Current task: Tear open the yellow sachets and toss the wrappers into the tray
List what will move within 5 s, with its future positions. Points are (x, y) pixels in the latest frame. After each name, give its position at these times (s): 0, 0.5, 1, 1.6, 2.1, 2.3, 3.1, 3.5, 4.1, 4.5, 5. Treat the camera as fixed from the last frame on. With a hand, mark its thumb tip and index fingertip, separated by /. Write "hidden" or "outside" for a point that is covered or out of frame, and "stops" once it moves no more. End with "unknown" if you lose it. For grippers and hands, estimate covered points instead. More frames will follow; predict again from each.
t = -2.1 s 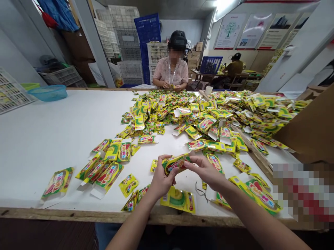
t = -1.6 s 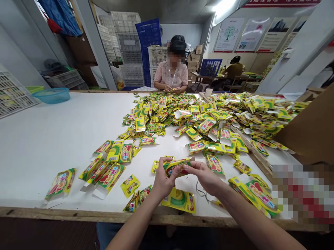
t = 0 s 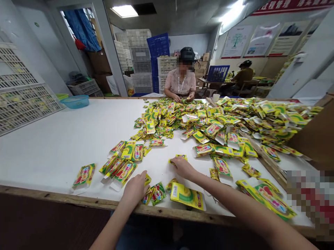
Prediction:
small yellow sachet: (147, 180) (153, 176) (161, 170) (201, 161) (205, 147) (193, 150) (188, 153) hidden hidden hidden hidden
small green sachet: (158, 193) (156, 194) (172, 165) (203, 159) (207, 145) (195, 148) (189, 152) hidden hidden hidden hidden
yellow-green snack box: (157, 142) (157, 142) (157, 142) (159, 142) (179, 152) (179, 158) (182, 161) stops
small yellow sachet: (172, 161) (178, 154) stops
small yellow sachet: (182, 158) (188, 151) stops
left hand: (145, 185)/(146, 173) (140, 177)/(144, 170) (156, 163)/(154, 164) (162, 147)/(162, 139) (178, 158)/(174, 146) (179, 164)/(177, 152) (182, 169)/(179, 156) (183, 169)/(180, 156) (185, 169)/(177, 154) (184, 170)/(177, 157) (184, 166)/(175, 153)
right hand: (176, 164)/(171, 164) (157, 198)/(152, 187) (168, 163)/(166, 163) (199, 157)/(198, 157) (202, 148)/(204, 145) (191, 152)/(191, 148) (186, 156)/(191, 156) (187, 156)/(186, 157) (187, 155)/(187, 156) (185, 156)/(182, 162) (186, 158)/(186, 157)

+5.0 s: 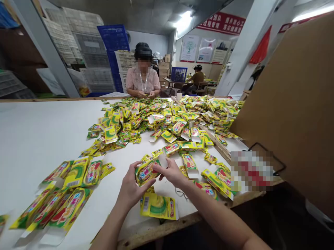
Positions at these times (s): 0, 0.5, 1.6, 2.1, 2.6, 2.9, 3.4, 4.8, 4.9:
small yellow sachet: (147, 159) (147, 159) (145, 161) (141, 168) (141, 167) (142, 171) (154, 169) (168, 158) (160, 161)
yellow-green snack box: (172, 148) (172, 148) (172, 148) (172, 148) (172, 148) (172, 148) (172, 148) (172, 148) (153, 152)
small green sachet: hidden hidden hidden hidden (183, 152) (178, 157) (163, 172) (171, 154) (163, 160)
left hand: (151, 176)/(140, 162) (144, 168)/(133, 158) (147, 174)/(146, 160) (145, 174)/(144, 167) (140, 169)/(142, 165) (143, 169)/(140, 164) (152, 164)/(145, 168) (150, 155)/(143, 145) (148, 154)/(145, 150)
right hand: (152, 166)/(154, 164) (202, 115)/(201, 114) (181, 156)/(178, 145) unknown

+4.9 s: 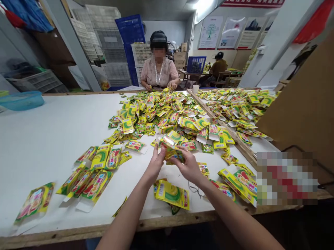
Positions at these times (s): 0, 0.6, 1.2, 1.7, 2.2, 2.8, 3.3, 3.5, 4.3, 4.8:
small yellow sachet: (175, 156) (180, 148) (174, 150) hidden hidden hidden hidden hidden hidden hidden
yellow-green snack box: (167, 145) (163, 152) (169, 159) (169, 159) (168, 158) (170, 164) hidden hidden hidden hidden
small green sachet: (178, 154) (186, 147) (177, 147) hidden hidden hidden hidden hidden hidden hidden
small yellow sachet: hidden hidden hidden hidden hidden hidden (201, 168) (201, 168) (201, 168) (185, 157)
left hand: (164, 147)/(160, 142) (159, 159)/(157, 147) (166, 166)/(165, 154) (171, 167)/(166, 155) (171, 165)/(163, 148) (159, 149)/(150, 143) (162, 151)/(150, 143) (163, 153)/(152, 145) (181, 161)/(184, 156) (183, 159)/(185, 156)
right hand: (171, 158)/(170, 152) (179, 151)/(181, 143) (174, 154)/(174, 153) (173, 154)/(172, 156) (172, 156)/(173, 153) (174, 155)/(177, 149) (234, 116)/(233, 115) (212, 136)/(209, 135) (209, 150)/(203, 146) (203, 148)/(199, 150)

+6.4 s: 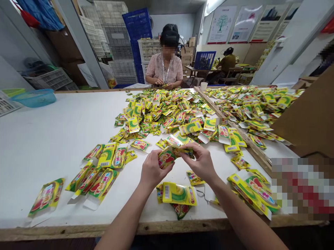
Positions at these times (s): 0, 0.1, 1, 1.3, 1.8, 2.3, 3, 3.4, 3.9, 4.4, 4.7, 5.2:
small yellow sachet: (162, 144) (162, 144) (162, 144) (162, 144) (162, 144) (164, 144) (162, 156) (173, 159) (174, 161) (185, 157) (194, 149) (185, 156)
yellow-green snack box: (166, 158) (168, 159) (172, 160) (169, 156) (249, 83) hidden hidden hidden hidden hidden hidden hidden
yellow-green snack box: (140, 144) (140, 144) (140, 144) (140, 144) (140, 144) (140, 144) (140, 144) (140, 144) (140, 144) (141, 145) (168, 157) (168, 162)
small green sachet: hidden hidden hidden hidden hidden (198, 144) (200, 149) (201, 152) (182, 158) (188, 155) (196, 146) (188, 155)
left hand: (172, 162)/(163, 153) (172, 163)/(164, 154) (172, 167)/(167, 155) (171, 157)/(164, 153) (160, 155)/(154, 145) (169, 149)/(163, 143) (158, 161)/(161, 156) (173, 155)/(169, 155) (175, 157)/(172, 158) (141, 151)/(140, 144) (165, 164)/(162, 150) (168, 169)/(164, 155)
right hand: (181, 153)/(180, 148) (178, 157)/(177, 153) (166, 165)/(168, 163) (171, 159)/(169, 160) (241, 101)/(239, 99) (198, 149)/(196, 143) (198, 156)/(201, 147) (198, 155)/(199, 147) (177, 158)/(175, 156) (183, 155)/(183, 153) (191, 151)/(193, 146) (182, 158)/(184, 154)

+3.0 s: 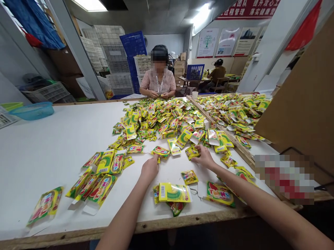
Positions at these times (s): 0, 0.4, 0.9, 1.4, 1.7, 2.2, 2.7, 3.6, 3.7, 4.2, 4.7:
small yellow sachet: (158, 160) (167, 160) (168, 162) (178, 158) (184, 149) (177, 156) hidden hidden hidden hidden hidden
yellow-green snack box: (135, 149) (135, 149) (135, 149) (138, 150) (163, 158) (162, 162) (165, 164) (162, 165) (163, 166) hidden hidden
small green sachet: (193, 151) (191, 152) (175, 159) (180, 155) (186, 146) (179, 155) hidden hidden hidden hidden hidden
left hand: (154, 165)/(158, 160) (167, 156)/(164, 157) (169, 158)/(166, 160) (138, 156)/(137, 149) (160, 166)/(157, 153) (163, 169)/(159, 157) (168, 173)/(163, 160) (171, 173)/(162, 161) (174, 177)/(164, 160) (148, 159)/(145, 152) (151, 160)/(153, 157)
right hand: (192, 158)/(194, 150) (189, 155)/(190, 148) (170, 158)/(169, 157) (175, 156)/(176, 154) (181, 150)/(184, 147) (174, 158)/(176, 154) (173, 157)/(175, 157) (169, 162)/(171, 152) (169, 163)/(176, 149) (217, 114)/(218, 110) (186, 164)/(180, 159)

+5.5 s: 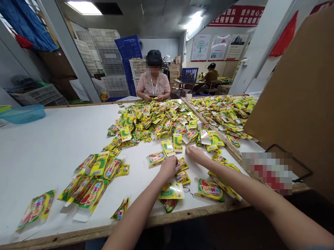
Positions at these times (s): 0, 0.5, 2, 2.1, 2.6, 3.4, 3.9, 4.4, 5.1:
yellow-green snack box: (157, 158) (157, 158) (156, 159) (155, 160) (158, 162) (157, 163) (159, 165) (161, 162) hidden
small yellow sachet: (182, 165) (175, 159) (161, 146) (160, 151) (163, 152) hidden hidden hidden hidden
small green sachet: (190, 148) (184, 157) (166, 146) (165, 151) (166, 151) hidden hidden hidden hidden
left hand: (181, 169)/(179, 164) (176, 161)/(175, 156) (158, 164)/(153, 155) (157, 164)/(152, 156) (155, 165)/(155, 155) (157, 167)/(154, 155) (159, 169)/(158, 157) (159, 162)/(157, 160) (158, 174)/(158, 164)
right hand: (189, 153)/(187, 153) (181, 152)/(181, 155) (165, 147)/(166, 143) (162, 155)/(161, 151) (164, 157)/(163, 154) (161, 156)/(160, 157) (154, 166)/(156, 169) (161, 161)/(165, 154) (149, 135)/(149, 132)

